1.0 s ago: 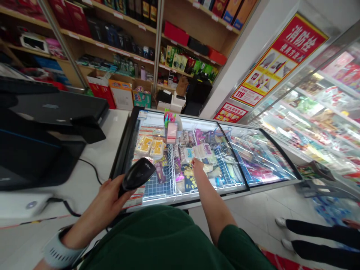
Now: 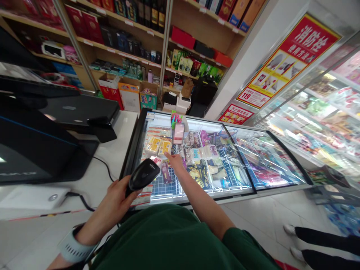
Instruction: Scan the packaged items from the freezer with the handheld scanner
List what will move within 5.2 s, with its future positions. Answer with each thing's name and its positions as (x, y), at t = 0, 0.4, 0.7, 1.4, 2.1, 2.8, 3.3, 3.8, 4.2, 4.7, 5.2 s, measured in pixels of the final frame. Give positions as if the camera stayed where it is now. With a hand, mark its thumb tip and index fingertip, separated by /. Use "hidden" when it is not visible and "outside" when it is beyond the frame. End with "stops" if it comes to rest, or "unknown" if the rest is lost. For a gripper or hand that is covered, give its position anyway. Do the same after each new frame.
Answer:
black handheld barcode scanner: (144, 174) (145, 173) (147, 173) (169, 171) (172, 171) (163, 171) (160, 168) (157, 133) (133, 146) (126, 168) (102, 181)
snack tray with yellow label: (165, 148) (167, 148) (173, 150) (190, 156) (191, 157) (195, 154) stops
left hand: (142, 188)/(141, 180) (143, 187)/(142, 178) (144, 186)/(143, 178) (165, 183)/(164, 177) (169, 182)/(167, 176) (161, 182)/(158, 179) (159, 179)/(158, 169) (155, 149)/(158, 137) (139, 169)/(138, 155) (133, 185)/(131, 176) (113, 195)/(112, 186)

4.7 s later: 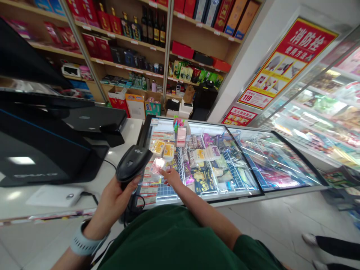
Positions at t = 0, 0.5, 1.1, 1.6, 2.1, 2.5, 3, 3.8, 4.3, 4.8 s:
black handheld barcode scanner: (133, 164) (113, 175) (125, 179) (178, 188) (195, 187) (201, 184) (201, 181) (196, 180) (184, 184) (129, 207)
snack tray with red label: (159, 165) (159, 165) (169, 167) (188, 164) (197, 166) (199, 165) (199, 165) (202, 156) stops
left hand: (139, 178)/(138, 172) (122, 187)/(121, 181) (130, 192)/(128, 185) (177, 203)/(174, 191) (196, 200)/(193, 191) (201, 195)/(198, 190) (201, 192)/(199, 188) (199, 190)/(195, 187) (187, 194)/(183, 191) (137, 221)/(130, 218)
right hand: (160, 170)/(167, 173) (154, 172)/(162, 176) (172, 171)/(174, 172) (199, 169)/(197, 167) (210, 171)/(208, 169) (213, 170)/(210, 168) (212, 168)/(210, 167) (209, 160)/(209, 163) (201, 164)/(202, 168) (161, 171)/(165, 175)

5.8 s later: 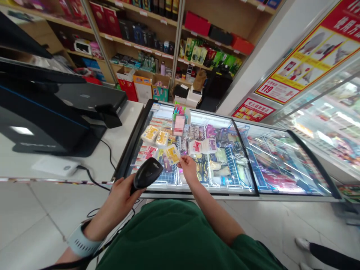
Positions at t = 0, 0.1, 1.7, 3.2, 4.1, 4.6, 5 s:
black handheld barcode scanner: (147, 173) (159, 172) (171, 173) (95, 184) (166, 168) (177, 170) (178, 171)
snack tray with yellow label: (173, 154) (177, 155) (197, 148) stops
snack tray with red label: (151, 152) (151, 152) (151, 152) (150, 154) (180, 156) (187, 158) (187, 160)
left hand: (145, 186)/(144, 181) (155, 184)/(155, 176) (170, 184)/(168, 178) (101, 195)/(98, 195) (161, 180)/(160, 172) (171, 181)/(171, 175) (174, 181)/(172, 175)
right hand: (178, 158)/(180, 158) (184, 159)/(185, 159) (201, 151)/(203, 154) (145, 160)/(151, 162) (188, 163)/(187, 161) (196, 165)/(195, 164) (197, 166)/(196, 164)

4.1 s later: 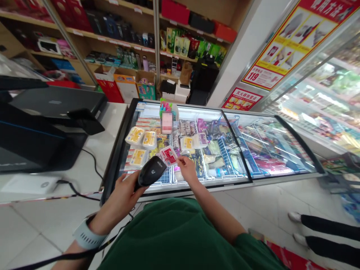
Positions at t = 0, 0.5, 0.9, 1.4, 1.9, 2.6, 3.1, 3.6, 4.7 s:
black handheld barcode scanner: (152, 171) (165, 171) (166, 171) (160, 173) (151, 175) (83, 199) (75, 200) (124, 179) (166, 170)
snack tray with red label: (169, 155) (176, 157) (177, 158) (188, 144) stops
snack tray with yellow label: (138, 157) (138, 157) (138, 157) (138, 157) (138, 157) (138, 157) (140, 157) (159, 157) (175, 158)
left hand: (147, 184)/(146, 176) (159, 183)/(159, 177) (161, 183)/(160, 176) (158, 184)/(155, 180) (150, 187)/(149, 181) (89, 211)/(86, 207) (81, 211)/(79, 210) (126, 191)/(123, 187) (160, 182)/(159, 176)
right hand: (177, 161)/(177, 160) (186, 163)/(185, 161) (187, 164)/(185, 162) (193, 149)/(192, 153) (193, 151)/(193, 154) (138, 162)/(145, 165) (140, 163)/(143, 165) (166, 160)/(166, 160) (184, 164)/(184, 162)

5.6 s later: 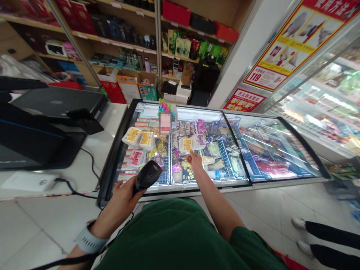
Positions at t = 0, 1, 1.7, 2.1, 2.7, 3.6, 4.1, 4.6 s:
black handheld barcode scanner: (148, 175) (70, 197) (89, 185) (120, 179) (157, 171) (153, 170) (142, 172) (132, 175)
snack tray with red label: (136, 157) (134, 157) (144, 158) (158, 159) (170, 158) (183, 148) (187, 142) (187, 142)
left hand: (144, 188)/(143, 180) (73, 209)/(70, 209) (91, 197)/(88, 196) unknown
right hand: (190, 150)/(191, 154) (127, 164)/(136, 164) (146, 162)/(146, 164) (163, 162)/(163, 162) (177, 162)/(177, 162) (188, 154)/(188, 155) (183, 161)/(182, 159) (182, 158)/(181, 156)

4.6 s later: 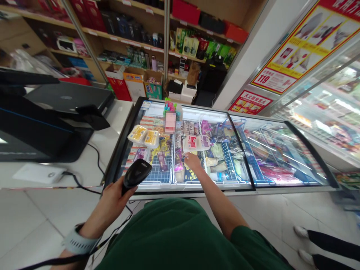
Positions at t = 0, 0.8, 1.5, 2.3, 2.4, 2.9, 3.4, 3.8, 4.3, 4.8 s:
black handheld barcode scanner: (137, 173) (81, 188) (72, 186) (101, 175) (109, 174) (145, 174) (157, 176) (157, 176) (143, 176) (134, 177)
snack tray with purple label: (140, 154) (140, 154) (140, 157) (157, 160) (161, 160) (171, 159) (177, 160) (179, 161) (195, 142) (193, 142)
left hand: (136, 184)/(133, 181) (83, 201)/(80, 199) (72, 199)/(72, 197) (101, 187)/(99, 184) (107, 186)/(106, 182) (141, 188)/(141, 180) (152, 189)/(152, 183) (154, 188)/(152, 183) (142, 190)/(140, 183) (134, 189)/(131, 184)
right hand: (186, 159)/(184, 157) (138, 165)/(148, 158) (134, 163)/(145, 156) (156, 164)/(160, 163) (168, 161)/(165, 165) (181, 163)/(173, 165) (188, 164)/(180, 166) (188, 165)/(181, 166) (194, 148)/(199, 147) (191, 149)/(196, 148)

